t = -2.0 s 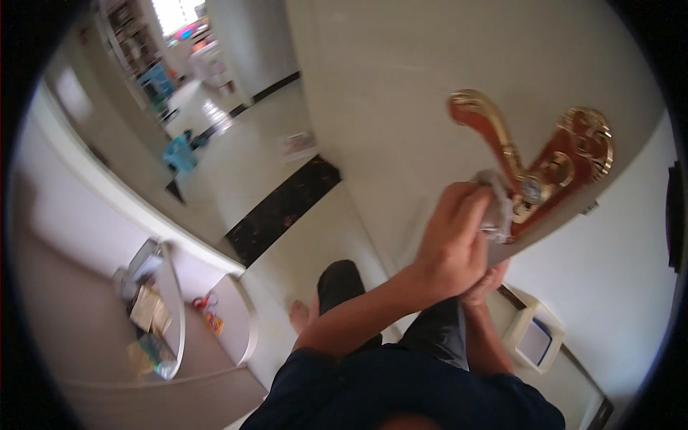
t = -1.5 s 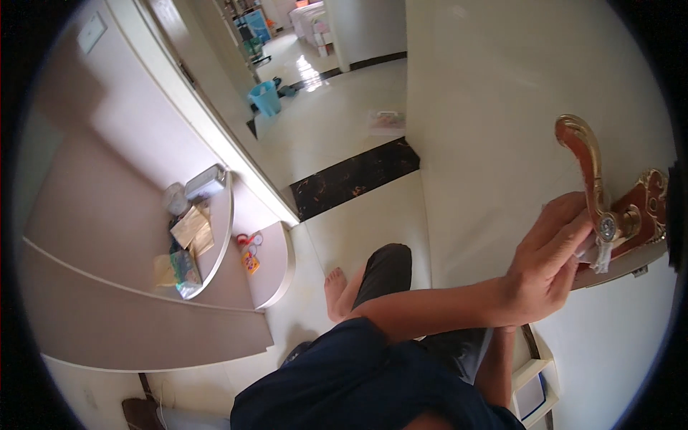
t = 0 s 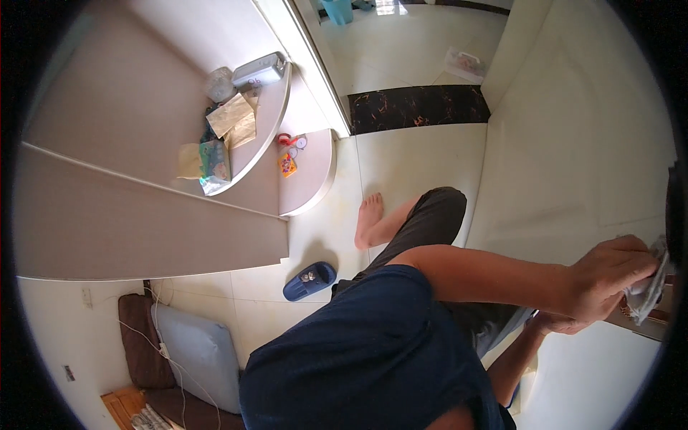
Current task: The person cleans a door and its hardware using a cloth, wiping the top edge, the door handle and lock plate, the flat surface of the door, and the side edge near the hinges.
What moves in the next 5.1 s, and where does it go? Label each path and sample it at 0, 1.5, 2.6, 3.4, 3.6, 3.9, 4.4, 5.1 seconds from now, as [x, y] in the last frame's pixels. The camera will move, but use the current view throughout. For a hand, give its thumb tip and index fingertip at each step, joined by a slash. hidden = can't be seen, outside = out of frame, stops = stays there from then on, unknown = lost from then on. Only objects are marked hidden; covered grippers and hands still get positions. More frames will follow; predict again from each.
white cleaning cloth: [646, 285] [642, 309] [613, 297] [605, 290] [592, 284] [580, 278] [572, 267] [640, 223]
left hand: [628, 286]/[651, 272] [621, 323]/[644, 313] [598, 314]/[612, 309] [581, 305]/[610, 292] [566, 316]/[595, 293] [558, 320]/[590, 286] [555, 325]/[578, 276] [597, 336]/[640, 238]
right hand: [586, 315]/[602, 297] [563, 295]/[580, 282] [552, 304]/[558, 273] [560, 306]/[571, 273] [560, 307]/[565, 271] [555, 290]/[564, 272] [548, 285]/[554, 277] [546, 298]/[543, 279]

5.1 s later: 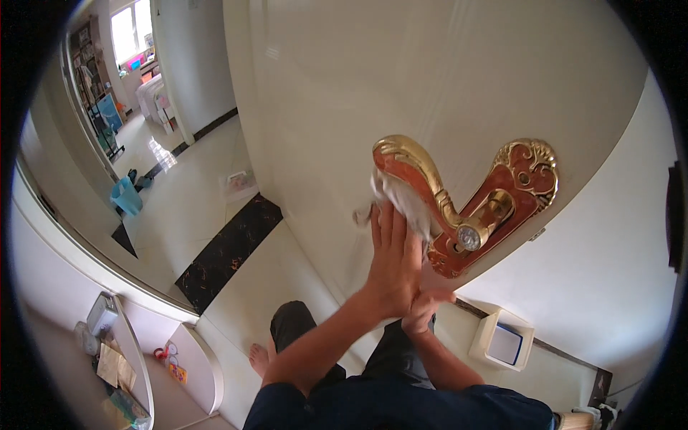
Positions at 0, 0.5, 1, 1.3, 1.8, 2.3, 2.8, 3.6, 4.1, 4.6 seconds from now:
white cleaning cloth: [400, 202] [410, 200] [429, 187] [463, 178] [476, 151] [453, 120] [469, 104] [413, 68] [408, 66] [437, 74]
white paneled door with gold handle: [387, 97] [399, 66] [405, 77] [395, 81] [412, 50] [395, 64] [411, 62] [383, 32] stops
left hand: [456, 301]/[413, 209] [461, 285]/[417, 191] [481, 266]/[446, 192] [493, 260]/[472, 191] [504, 210]/[494, 149] [482, 182]/[480, 138] [475, 169]/[483, 132] [391, 108]/[418, 72] [392, 107]/[415, 69] [413, 111]/[442, 74]
right hand: [417, 300]/[405, 290] [429, 294]/[413, 284] [445, 280]/[431, 266] [462, 260]/[444, 255] [476, 232]/[457, 238] [468, 233]/[468, 225] [479, 238]/[466, 237] [437, 275]/[436, 268] [426, 283]/[425, 278] [404, 274]/[400, 271]

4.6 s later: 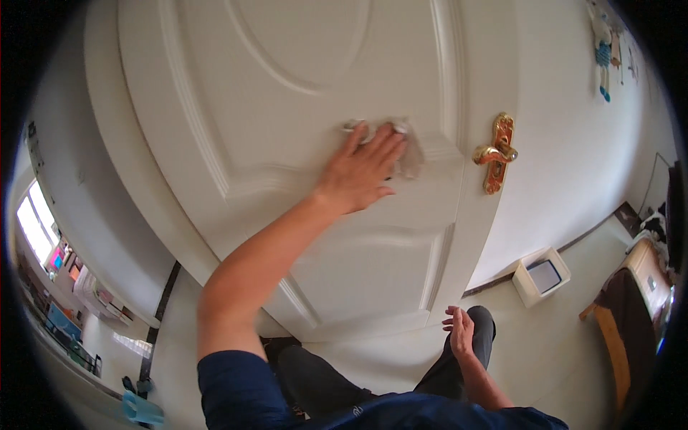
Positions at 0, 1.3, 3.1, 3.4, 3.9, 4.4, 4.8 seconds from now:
white cleaning cloth: [393, 144] [345, 139] [240, 122] [239, 168] [251, 181] [287, 178] [308, 197]
left hand: [391, 191]/[401, 142] [364, 190]/[359, 139] [286, 165]/[246, 121] [291, 194]/[243, 158] [297, 215]/[259, 176] [327, 222]/[294, 175] [337, 246]/[316, 198]
right hand: [457, 309]/[448, 309] [432, 302]/[424, 301] [374, 230]/[375, 209] [381, 227]/[378, 206] [377, 227]/[376, 209] [377, 227]/[373, 208] [338, 214]/[335, 184]

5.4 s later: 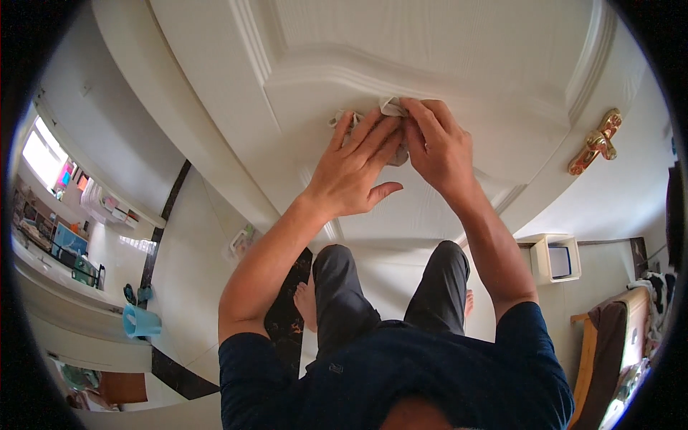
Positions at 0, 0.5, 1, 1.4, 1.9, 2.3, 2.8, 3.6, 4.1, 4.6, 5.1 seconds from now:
white cleaning cloth: [389, 120] [395, 146] [422, 227] [433, 232] [417, 260] [422, 250] [417, 238] [407, 247] [410, 267] [419, 261] [404, 286]
left hand: [399, 189]/[399, 134] [384, 150]/[371, 118] [404, 205]/[415, 206] [417, 247]/[426, 209] [424, 236]/[422, 231] [417, 247]/[414, 238] [406, 230]/[401, 220] [402, 211]/[409, 216] [408, 253]/[406, 237] [400, 245]/[413, 241] [370, 260]/[401, 263]
right hand: [410, 123]/[406, 102] [414, 125]/[406, 111] [437, 188]/[427, 186] [455, 195]/[444, 198] [422, 249]/[415, 229] [441, 231]/[431, 234] [437, 230]/[431, 222] [428, 252]/[410, 250] [430, 259]/[415, 253] [436, 253]/[425, 245] [430, 266]/[415, 270]

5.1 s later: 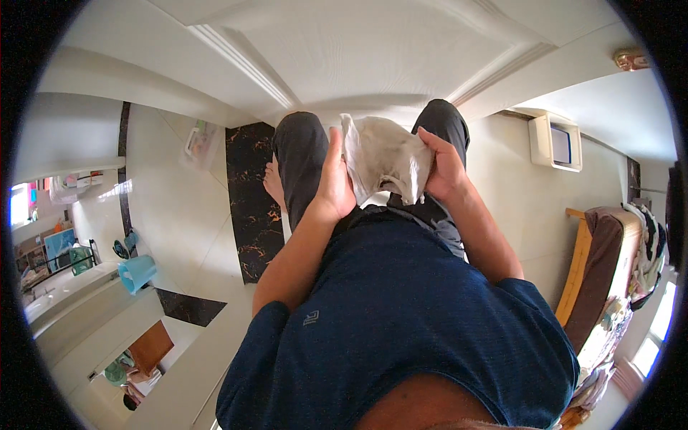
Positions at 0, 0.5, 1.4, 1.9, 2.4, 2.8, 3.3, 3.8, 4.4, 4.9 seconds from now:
white cleaning cloth: [385, 159] [387, 149] [387, 118] [383, 117] [408, 128] [400, 116] [438, 97] [467, 107] hidden hidden
left hand: [333, 128]/[378, 128] [345, 126]/[356, 130] [344, 112]/[338, 107] [318, 92]/[323, 90] [408, 112]/[402, 97] [411, 119]/[395, 101] [436, 144]/[459, 123] [438, 163]/[461, 136] [385, 168]/[378, 151] [382, 148]/[382, 140]
right hand: [419, 131]/[399, 135] [427, 127]/[415, 127] [436, 123]/[437, 110] [444, 106]/[432, 105] [418, 124]/[412, 103] [421, 160]/[420, 99] [472, 117]/[428, 110] [496, 109]/[475, 98] unknown

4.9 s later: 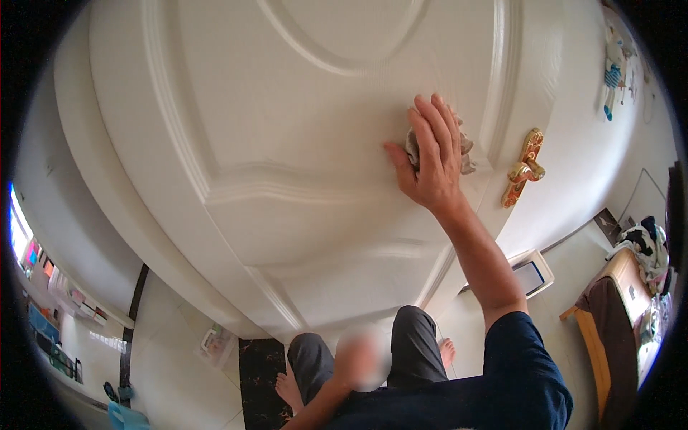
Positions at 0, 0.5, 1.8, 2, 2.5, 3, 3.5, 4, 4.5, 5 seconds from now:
white cleaning cloth: [439, 145] [454, 164] [349, 127] [451, 68] [404, 76] [378, 131] [341, 136] [350, 129] [269, 125] [222, 103]
left hand: [372, 351]/[371, 345] [363, 358]/[359, 357] [362, 370]/[364, 363] [368, 367]/[370, 357] [365, 298]/[365, 266] [367, 277]/[375, 244] [367, 279]/[373, 246] [366, 316]/[358, 285] [343, 342]/[334, 330] [351, 343]/[344, 334]
right hand: [388, 145]/[409, 110] [439, 177]/[443, 159] [327, 163]/[302, 146] [416, 81]/[419, 47] [345, 112]/[348, 65] [351, 165]/[331, 152] [322, 173]/[303, 155] [324, 188]/[317, 139] [282, 154]/[256, 149] [250, 136]/[218, 139]

